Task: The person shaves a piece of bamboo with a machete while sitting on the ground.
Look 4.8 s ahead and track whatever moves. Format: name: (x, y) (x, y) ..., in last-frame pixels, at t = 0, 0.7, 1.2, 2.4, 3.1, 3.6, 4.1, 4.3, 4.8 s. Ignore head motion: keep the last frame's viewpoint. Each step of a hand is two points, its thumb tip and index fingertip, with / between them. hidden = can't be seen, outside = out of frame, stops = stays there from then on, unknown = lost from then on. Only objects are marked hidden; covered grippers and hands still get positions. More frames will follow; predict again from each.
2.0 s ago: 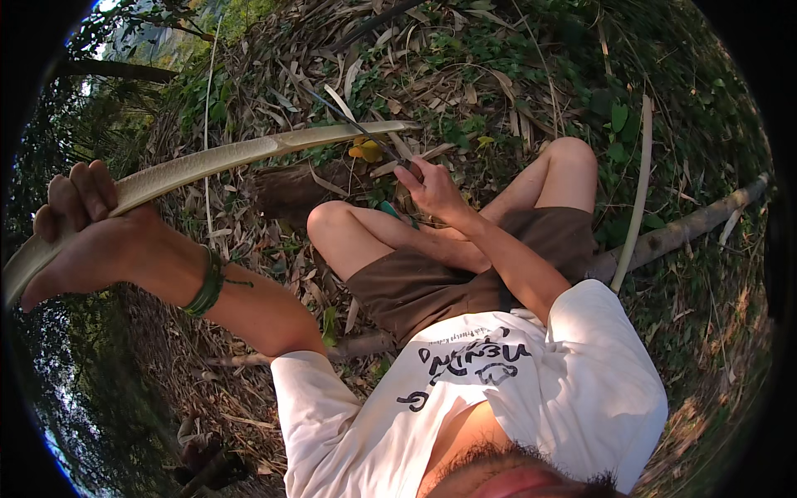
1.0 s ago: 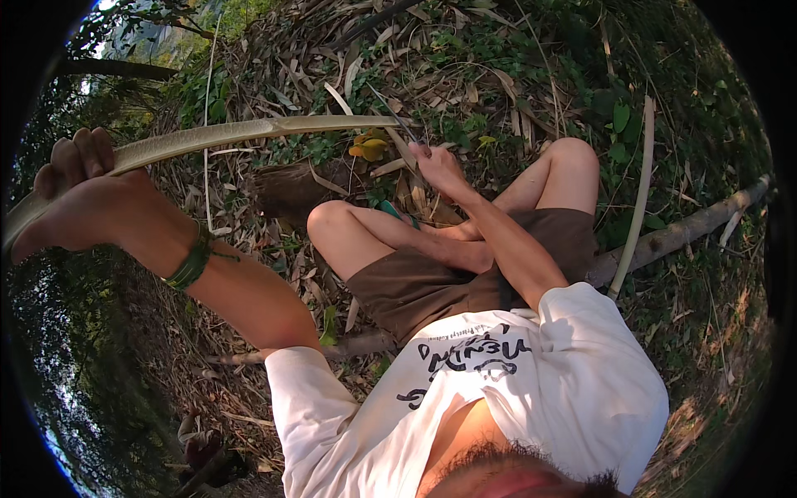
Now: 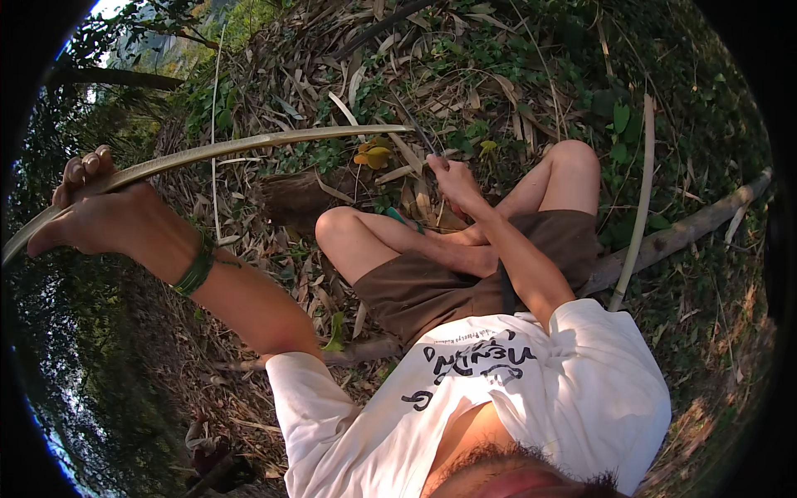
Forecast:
long split bamboo strip: (162, 163) (174, 148) (176, 120) (171, 133) (170, 135) (161, 137) (165, 130) (167, 132) (173, 140)
machete with wooden handle: (421, 132) (420, 135) (452, 139) (427, 130) (394, 135) (410, 136) (359, 115) (283, 125) (412, 128)
left hand: (36, 276)/(67, 196) (21, 233)/(52, 182) unknown
right hand: (428, 157)/(435, 183) (418, 159)/(427, 178) (444, 158)/(453, 175) (427, 155)/(436, 173) (407, 155)/(417, 169) (426, 161)/(436, 179) (372, 147)/(388, 170) (315, 169)/(346, 183) (423, 155)/(432, 180)

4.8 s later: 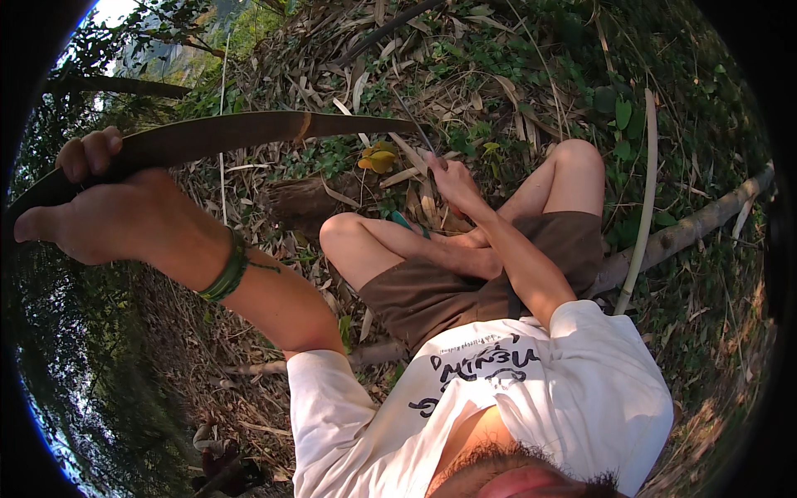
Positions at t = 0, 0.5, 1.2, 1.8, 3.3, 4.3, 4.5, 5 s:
long split bamboo strip: (181, 141) (189, 139) (162, 163) (174, 160) (181, 162) (159, 133) (156, 139) (110, 253)
machete with wooden handle: (418, 129) (449, 139) (442, 129) (310, 132) (381, 129) (438, 145) (443, 145) (451, 146)
left hand: (29, 255)/(58, 166) (35, 252)/(59, 170) (47, 273)/(50, 194) (20, 251)/(51, 212) (20, 246)/(50, 237) (37, 178)/(62, 152) (43, 193)/(59, 162) (66, 359)/(63, 327)
right hand: (429, 156)/(440, 181) (453, 154)/(464, 180) (451, 149)/(456, 174) (335, 180)/(360, 194) (403, 163)/(416, 187) (449, 160)/(456, 179) (450, 160)/(455, 179) (456, 159)/(465, 179)

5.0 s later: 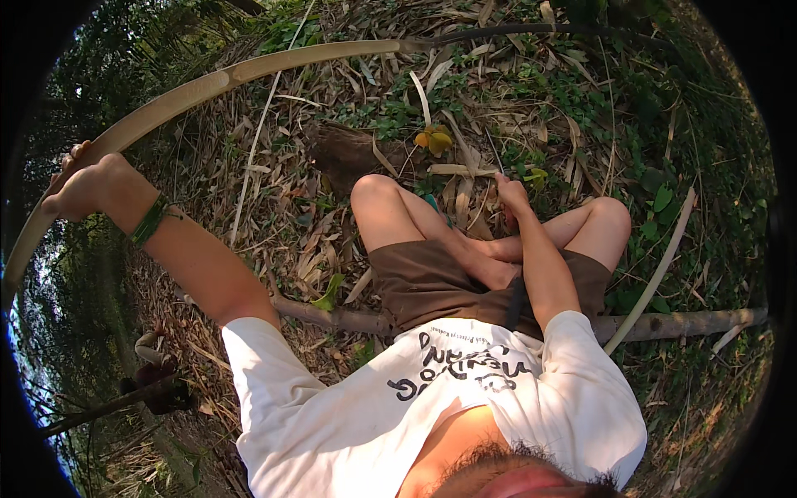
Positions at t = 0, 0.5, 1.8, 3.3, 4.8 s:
long split bamboo strip: (143, 121) (216, 132) (251, 179) (548, 70) hidden
machete with wooden handle: (497, 159) (501, 137) (524, 160) (712, 164) (593, 90)
left hand: (50, 212)/(62, 177) (216, 113)/(219, 116) (220, 207)/(234, 201) (278, 82)/(273, 113) unknown
right hand: (496, 173)/(498, 194) (510, 148)/(513, 171) (518, 171)/(524, 186) (695, 123)/(688, 118) (548, 112)/(554, 112)

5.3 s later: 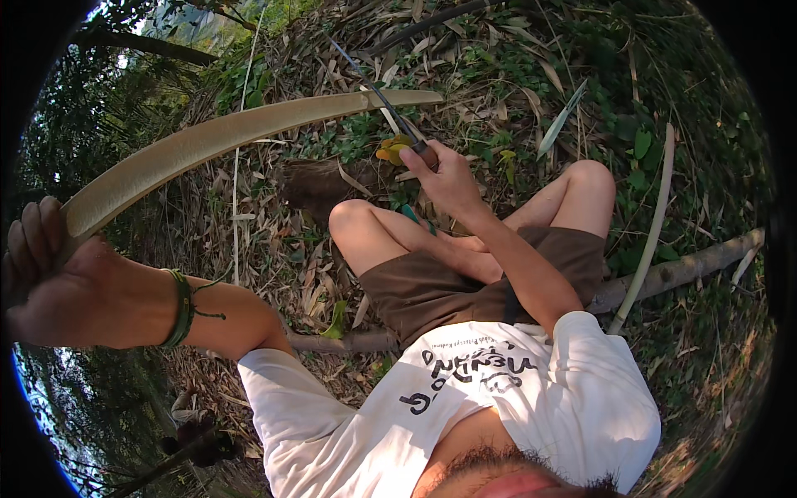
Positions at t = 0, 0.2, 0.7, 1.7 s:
long split bamboo strip: (156, 162) (169, 173) (203, 191) (192, 230)
machete with wooden handle: (395, 116) (348, 130) (363, 118) (435, 132)
right hand: (402, 155)/(419, 165) (378, 173)/(404, 185) (402, 148)/(422, 164) (445, 149)/(460, 178)

